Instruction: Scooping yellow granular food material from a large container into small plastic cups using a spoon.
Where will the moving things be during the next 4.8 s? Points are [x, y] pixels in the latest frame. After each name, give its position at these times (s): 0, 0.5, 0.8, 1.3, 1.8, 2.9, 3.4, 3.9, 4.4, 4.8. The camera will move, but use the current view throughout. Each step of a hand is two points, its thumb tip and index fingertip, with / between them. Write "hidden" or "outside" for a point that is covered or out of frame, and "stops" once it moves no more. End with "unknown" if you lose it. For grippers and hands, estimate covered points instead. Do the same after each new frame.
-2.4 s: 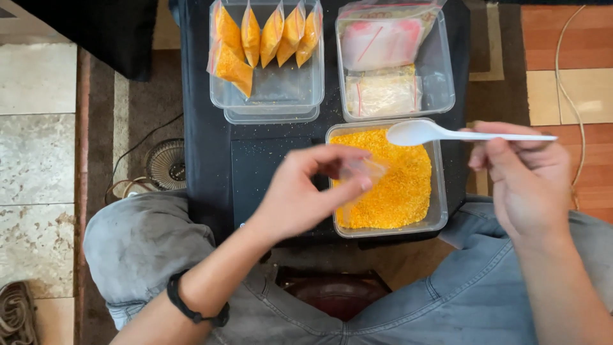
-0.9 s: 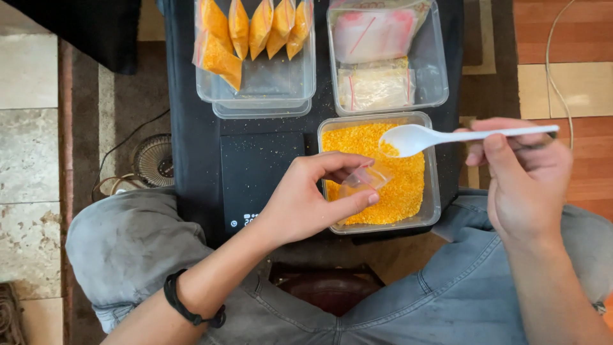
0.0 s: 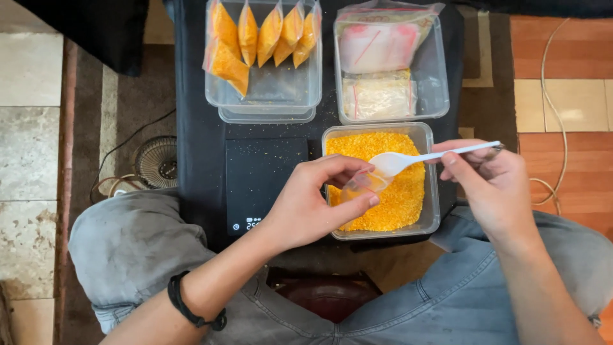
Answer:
white plastic spoon: [428, 156] [457, 158] [438, 189] [447, 154] [434, 157] [471, 153] [476, 154] [423, 153] [463, 171] [429, 148]
right hand: [446, 153]/[435, 149] [489, 154]/[478, 145] [456, 194]/[453, 187] [470, 154]/[457, 148] [454, 149]/[441, 147] [514, 146]/[500, 143] [501, 151]/[490, 145] [444, 151]/[430, 147] [493, 173]/[480, 166] [453, 150]/[439, 142]

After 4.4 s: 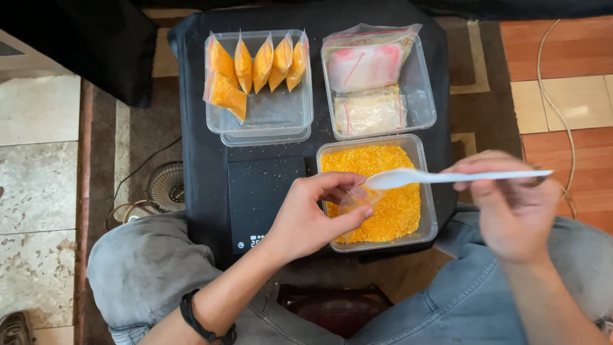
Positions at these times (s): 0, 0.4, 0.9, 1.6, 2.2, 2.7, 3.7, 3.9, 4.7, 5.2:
white plastic spoon: [448, 177] [418, 158] [442, 175] [414, 167] [442, 156] [429, 158] [417, 165] [435, 156] [422, 164] [444, 160]
right hand: [476, 178]/[464, 172] [440, 158]/[427, 151] [469, 175]/[455, 168] [437, 162]/[422, 158] [467, 159]/[456, 148] [455, 155]/[441, 149] [439, 160]/[423, 157] [466, 151]/[451, 147] [446, 161]/[430, 156] [478, 156]/[464, 149]

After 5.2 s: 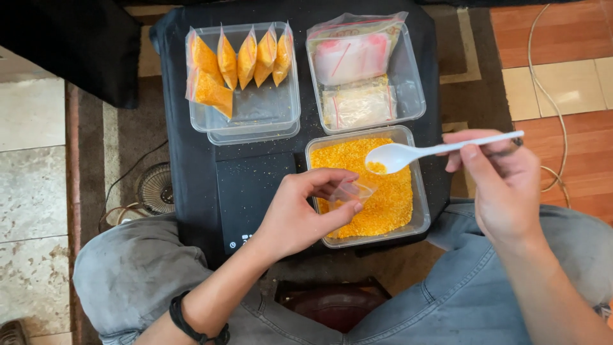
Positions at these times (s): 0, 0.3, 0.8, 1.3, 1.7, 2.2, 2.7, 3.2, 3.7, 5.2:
white plastic spoon: [433, 149] [436, 170] [421, 161] [427, 153] [438, 174] [413, 157] [436, 152] [421, 151] [433, 150] [461, 167]
right hand: [467, 145]/[453, 138] [467, 168]/[448, 163] [440, 156]/[424, 153] [446, 147]/[432, 141] [465, 174]/[449, 168] [433, 154]/[418, 149] [467, 149]/[453, 141] [444, 149]/[427, 144] [462, 144]/[448, 138] [493, 168]/[483, 163]

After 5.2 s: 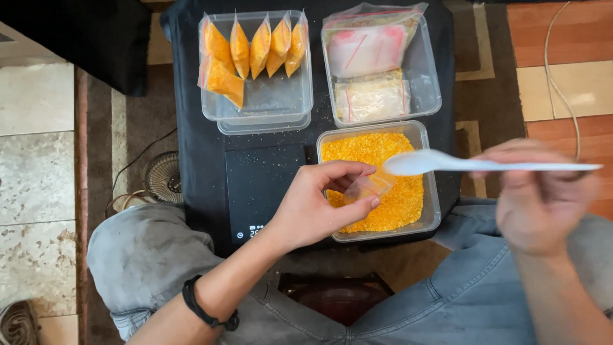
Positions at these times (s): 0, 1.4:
white plastic spoon: [479, 165] [463, 147]
right hand: [512, 166]/[502, 161] [486, 138]/[470, 136]

